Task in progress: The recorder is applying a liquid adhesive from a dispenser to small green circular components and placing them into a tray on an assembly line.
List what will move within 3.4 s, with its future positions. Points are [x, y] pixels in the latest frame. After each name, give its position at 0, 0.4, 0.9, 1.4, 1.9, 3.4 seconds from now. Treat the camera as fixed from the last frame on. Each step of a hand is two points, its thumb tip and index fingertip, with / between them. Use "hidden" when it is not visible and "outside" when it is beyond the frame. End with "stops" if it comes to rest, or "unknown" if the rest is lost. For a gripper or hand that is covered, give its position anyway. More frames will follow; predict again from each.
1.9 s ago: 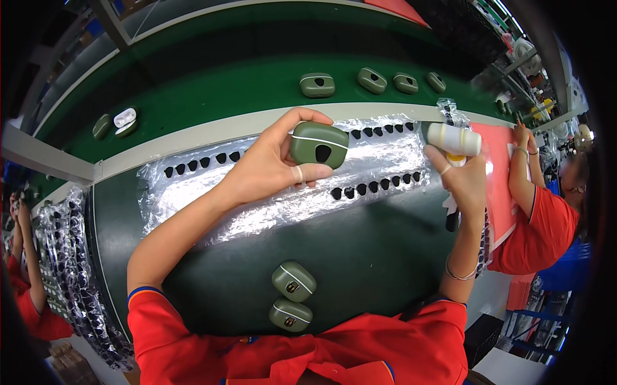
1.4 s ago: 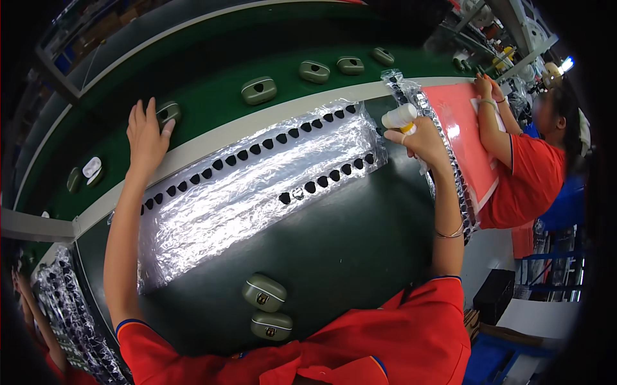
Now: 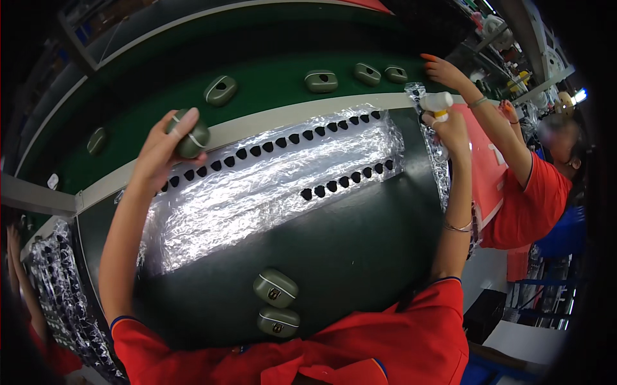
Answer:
white glue dispenser bottle: [436, 102] [327, 118] [311, 147] [284, 168] [307, 169] [284, 154]
green earbud case: [188, 135] [263, 160] [262, 173] [249, 177] [194, 105] [257, 84]
green earbud case: [96, 141] [96, 141] [96, 141] [96, 141] [96, 141] [232, 178]
left hand: [195, 109]/[194, 118] [288, 178]/[270, 133] [293, 196]/[285, 147] [283, 191]/[279, 151] [203, 103]/[187, 90] [276, 191]/[263, 144]
right hand: [417, 120]/[422, 115] [305, 145]/[309, 120] [291, 175]/[295, 144] [288, 197]/[283, 160] [316, 191]/[316, 173] [280, 176]/[277, 140]

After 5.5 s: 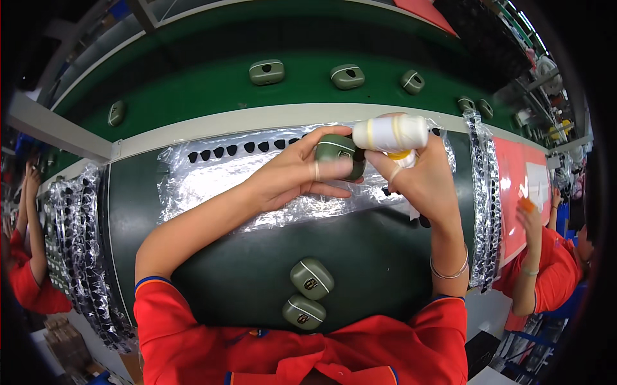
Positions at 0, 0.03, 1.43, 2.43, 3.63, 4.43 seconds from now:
white glue dispenser bottle: [390, 133] [388, 134] [401, 160] [392, 152] [351, 171] [421, 160]
green earbud case: [339, 157] [341, 158] [238, 75] [336, 80] stops
green earbud case: [116, 114] [116, 114] [116, 114] [318, 148] [324, 167] [288, 122]
left hand: [350, 157]/[349, 140] [352, 166]/[351, 141] [251, 76]/[232, 64] [331, 176]/[336, 126] [332, 187]/[339, 145] [297, 151]/[278, 96]
right hand: [369, 154]/[372, 129] [367, 154]/[371, 127] [390, 182]/[399, 167] [372, 179]/[376, 153] [346, 187]/[353, 153] [408, 176]/[418, 156]

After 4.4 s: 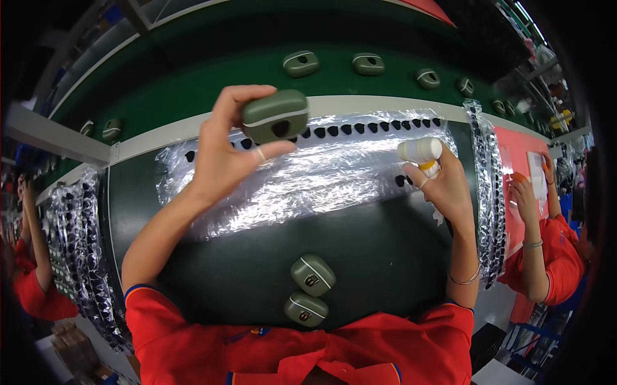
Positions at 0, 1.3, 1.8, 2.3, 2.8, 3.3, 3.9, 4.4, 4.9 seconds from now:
white glue dispenser bottle: [420, 150] [384, 157] [412, 157] [424, 141] [421, 136] [375, 154] [383, 174] [437, 152] [415, 154]
green earbud case: [275, 116] [318, 189] [233, 70] [267, 70] stops
green earbud case: [313, 275] [313, 275] [313, 275] [313, 280] [328, 158] [331, 169] [313, 162] [236, 75] [214, 82]
green earbud case: [112, 129] [112, 129] [112, 129] [112, 129] [112, 129] [112, 129] [112, 129] [112, 129] [174, 94]
left hand: [291, 147]/[269, 91] [330, 203]/[327, 164] [243, 71]/[221, 57] [292, 287]/[332, 260] [344, 189]/[347, 132] [348, 196]/[347, 140] [341, 179]/[339, 135] [262, 76]/[241, 56] [205, 89]/[202, 69]
right hand: [407, 167]/[417, 146] [376, 178]/[384, 149] [400, 178]/[409, 161] [408, 163]/[409, 147] [385, 161]/[391, 137] [358, 177]/[362, 147] [369, 199]/[399, 136] [409, 163]/[415, 137] [410, 171]/[411, 161]

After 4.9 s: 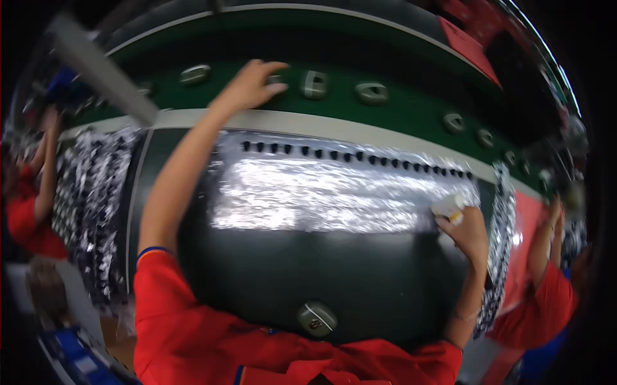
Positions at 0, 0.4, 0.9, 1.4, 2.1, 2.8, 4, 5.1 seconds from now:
white glue dispenser bottle: [448, 206] [467, 190] [423, 186] [421, 187] [450, 202] [453, 184] [438, 172] [435, 179]
green earbud case: [273, 82] [351, 169] [409, 191] [399, 193] [355, 116] [393, 96] stops
green earbud case: [195, 74] [195, 74] [195, 74] [195, 74] [195, 74] [263, 67] [399, 180] [391, 163]
left hand: [282, 88]/[283, 68] [389, 120]/[389, 148] [397, 220]/[404, 174] [390, 215]/[397, 177] [367, 137]/[357, 106] [258, 77]/[255, 57] [392, 211]/[397, 164] [392, 186]/[396, 151]
right hand: [441, 219]/[443, 211] [449, 202]/[454, 192] [407, 202]/[415, 177] [406, 207]/[429, 167] [430, 219]/[445, 192] [438, 203]/[448, 190] [410, 191]/[415, 166] [417, 200]/[430, 169]

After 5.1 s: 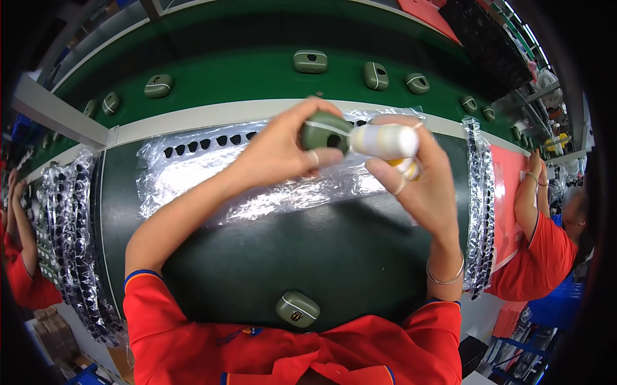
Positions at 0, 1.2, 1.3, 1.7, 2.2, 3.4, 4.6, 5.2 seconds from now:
white glue dispenser bottle: [384, 141] [392, 116] [393, 115] [373, 125] [373, 127] [440, 149] [354, 171] [440, 148]
green earbud case: [325, 134] [401, 81] stops
green earbud case: [158, 86] [276, 120] [313, 130] [325, 142] [324, 147] [283, 89] hidden [260, 64]
left hand: [338, 157]/[337, 118] [317, 92]/[307, 99] [336, 117]/[334, 111] [346, 170]/[332, 116] [348, 175]/[344, 123] [305, 114]/[300, 75] unknown
right hand: [368, 168]/[375, 130] [361, 138]/[365, 123] [362, 137]/[365, 121] [349, 148]/[353, 125] [350, 154]/[354, 133] [417, 166]/[429, 139] [350, 184]/[351, 158] [425, 160]/[427, 152]

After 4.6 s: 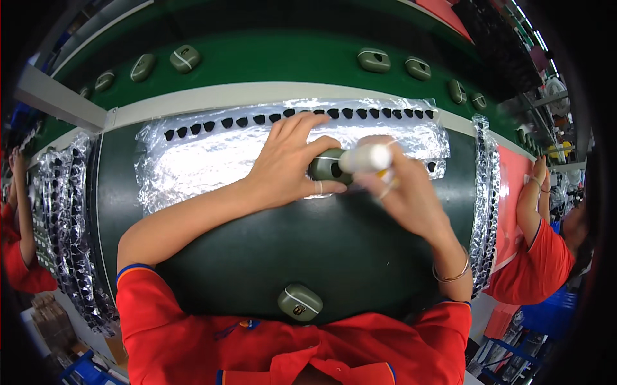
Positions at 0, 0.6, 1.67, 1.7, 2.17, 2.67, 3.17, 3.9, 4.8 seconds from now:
white glue dispenser bottle: [366, 159] [452, 142] [395, 123] [392, 125] [391, 130] [367, 136] [420, 155] [264, 87] [325, 57]
green earbud case: hidden [269, 42] [317, 44] [317, 44] [317, 44] [317, 44] [317, 44] [317, 44] hidden
green earbud case: [185, 59] [185, 59] [359, 138] [358, 140] [353, 141] [329, 134] [269, 39] [293, 40] [293, 40]
green earbud case: [143, 67] [143, 67] [143, 67] [143, 67] [143, 67] [143, 67] [143, 67] [199, 147] [241, 98]
clear plastic sheet with black stickers: [289, 154] [289, 154] [289, 154] [289, 154] [289, 154] [289, 154] [289, 154] [324, 170] [311, 165]
right hand: [362, 172]/[363, 145] [436, 152]/[438, 145] [374, 142]/[383, 115] [371, 141]/[381, 115] [366, 148]/[375, 119] [358, 159]/[370, 117] [410, 170]/[418, 145] [255, 117]/[274, 108] [303, 86]/[307, 63]

